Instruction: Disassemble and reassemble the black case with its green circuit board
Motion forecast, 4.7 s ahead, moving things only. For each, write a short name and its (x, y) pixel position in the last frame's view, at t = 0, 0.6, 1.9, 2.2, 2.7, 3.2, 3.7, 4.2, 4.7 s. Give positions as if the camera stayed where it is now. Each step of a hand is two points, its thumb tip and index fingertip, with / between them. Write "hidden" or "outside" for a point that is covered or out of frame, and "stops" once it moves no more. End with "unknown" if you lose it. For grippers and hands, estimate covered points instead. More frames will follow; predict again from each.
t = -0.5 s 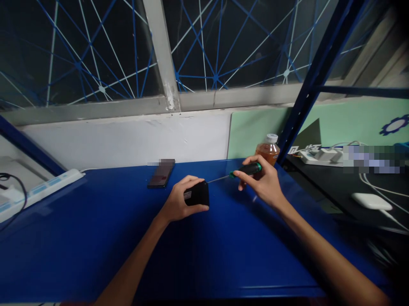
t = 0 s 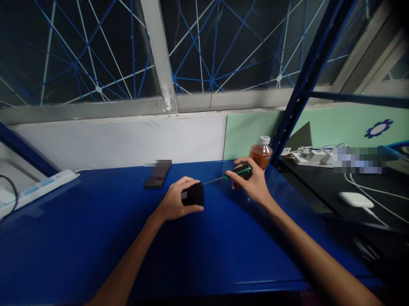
black case: (193, 196) (197, 204) (195, 207) (195, 207) (194, 207) (195, 208) (195, 204) (190, 193) (191, 193)
green and black screwdriver: (232, 174) (231, 181) (231, 181) (230, 181) (228, 182) (229, 181) (235, 178) (236, 176) (232, 180)
left hand: (204, 210)/(202, 185) (207, 218)/(207, 192) (205, 200)/(205, 200) (203, 200)/(205, 201) (202, 200)/(205, 201) (202, 198)/(205, 201) (205, 219)/(209, 190) (202, 203)/(200, 179) (201, 203)/(201, 182)
right hand: (228, 172)/(236, 165) (227, 179)/(231, 176) (226, 177)/(234, 173) (225, 178)/(233, 174) (225, 178)/(234, 174) (226, 177)/(234, 173) (231, 173)/(240, 170) (233, 171)/(242, 169) (229, 174)/(238, 172)

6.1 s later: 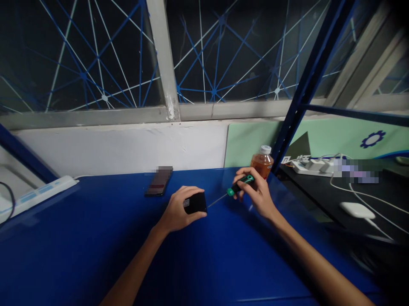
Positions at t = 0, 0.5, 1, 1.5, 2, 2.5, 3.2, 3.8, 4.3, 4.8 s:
black case: (195, 203) (196, 204) (191, 201) (167, 206) (163, 214) (147, 211) (143, 209) (144, 206) (144, 208) (142, 216)
green and black screwdriver: (235, 189) (234, 189) (233, 189) (207, 199) (201, 208) (182, 205) (179, 208) (182, 206) (181, 203) (181, 214)
left hand: (207, 214)/(205, 193) (206, 214)/(206, 193) (203, 213)/(201, 188) (176, 221)/(179, 196) (170, 226)/(176, 204) (154, 220)/(161, 201) (148, 218)/(155, 199) (149, 216)/(157, 198) (150, 219)/(158, 197) (153, 228)/(159, 203)
right hand: (238, 180)/(239, 174) (237, 180)/(239, 176) (233, 181)/(238, 182) (208, 190)/(215, 194) (201, 198)/(212, 209) (182, 199)/(191, 208) (179, 211)/(183, 207) (183, 210)/(186, 204) (183, 198)/(185, 202) (185, 206)/(193, 216)

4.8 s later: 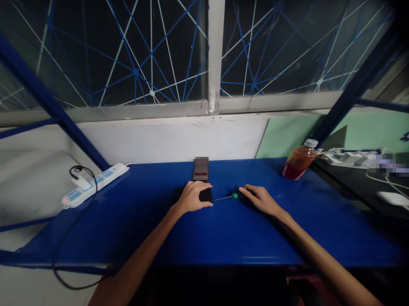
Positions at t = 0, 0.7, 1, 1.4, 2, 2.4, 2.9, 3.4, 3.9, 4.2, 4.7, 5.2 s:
black case: (202, 196) (198, 195) (195, 196) stops
right hand: (242, 189)/(247, 197) (241, 198)/(244, 193) (242, 196)/(245, 197) (242, 200)/(245, 197) (241, 198)/(245, 203) (239, 202)/(243, 196) (239, 202)/(243, 195) (239, 200)/(242, 198) (239, 198)/(244, 200) (240, 200)/(244, 199) stops

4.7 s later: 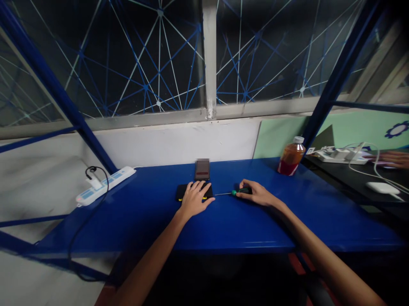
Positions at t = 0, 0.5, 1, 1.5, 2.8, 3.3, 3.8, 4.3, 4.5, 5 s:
right hand: (237, 193)/(241, 190) (236, 193)/(239, 194) (237, 195)/(237, 197) (237, 190)/(235, 190) (235, 191)/(234, 191) (234, 193)/(237, 190) (231, 185)/(236, 189) (231, 192)/(234, 190) (230, 190)/(235, 192) (231, 193)/(236, 189)

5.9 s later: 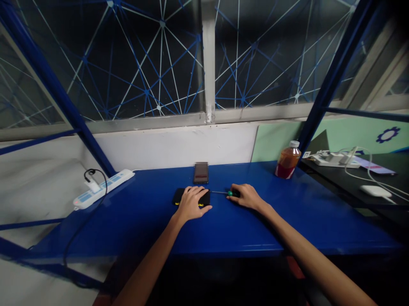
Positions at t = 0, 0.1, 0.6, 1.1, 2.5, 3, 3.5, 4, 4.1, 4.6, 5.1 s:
black case: (194, 197) (194, 197) (194, 196) (194, 197) (195, 196) (197, 195) (196, 192) (197, 194) (196, 194) (204, 191) (205, 190)
green and black screwdriver: (232, 194) (232, 193) (232, 193) (232, 192) (232, 193) (234, 191) (231, 186) (232, 190) (232, 189) (232, 185) (233, 184)
left hand: (212, 206)/(210, 190) (212, 206)/(210, 190) (212, 206)/(210, 190) (212, 206)/(210, 190) (212, 204)/(210, 188) (213, 202)/(211, 187) (212, 201)/(210, 186) (213, 201)/(211, 186) (214, 202)/(212, 187) (215, 198)/(213, 184) (215, 197)/(214, 183)
right hand: (228, 197)/(232, 194) (227, 194)/(233, 195) (229, 196)/(233, 193) (229, 194)/(233, 193) (228, 196)/(233, 193) (229, 192)/(234, 191) (227, 187)/(232, 190) (229, 190)/(231, 191) (229, 192)/(232, 190) (228, 184)/(233, 188) (228, 187)/(232, 185)

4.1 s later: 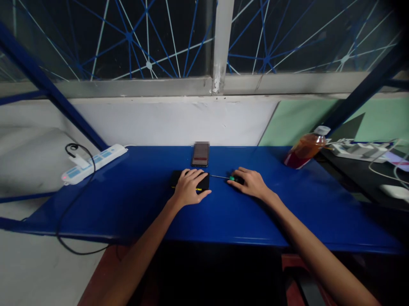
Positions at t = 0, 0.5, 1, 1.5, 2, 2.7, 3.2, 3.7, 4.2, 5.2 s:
black case: (192, 182) (201, 178) (202, 178) (202, 176) (202, 175) (203, 176) stops
left hand: (211, 192)/(211, 175) (214, 188)/(213, 171) (214, 187)/(213, 170) (216, 185)/(212, 169) (216, 184)/(212, 170) (216, 185)/(212, 169) (216, 187)/(212, 172) (218, 183)/(213, 171) stops
right hand: (230, 182)/(233, 179) (229, 173)/(234, 177) (229, 176)/(234, 173) (231, 172)/(233, 173) (229, 177)/(234, 174) (230, 174)/(231, 176) (231, 175)/(232, 178) (231, 175)/(232, 177) stops

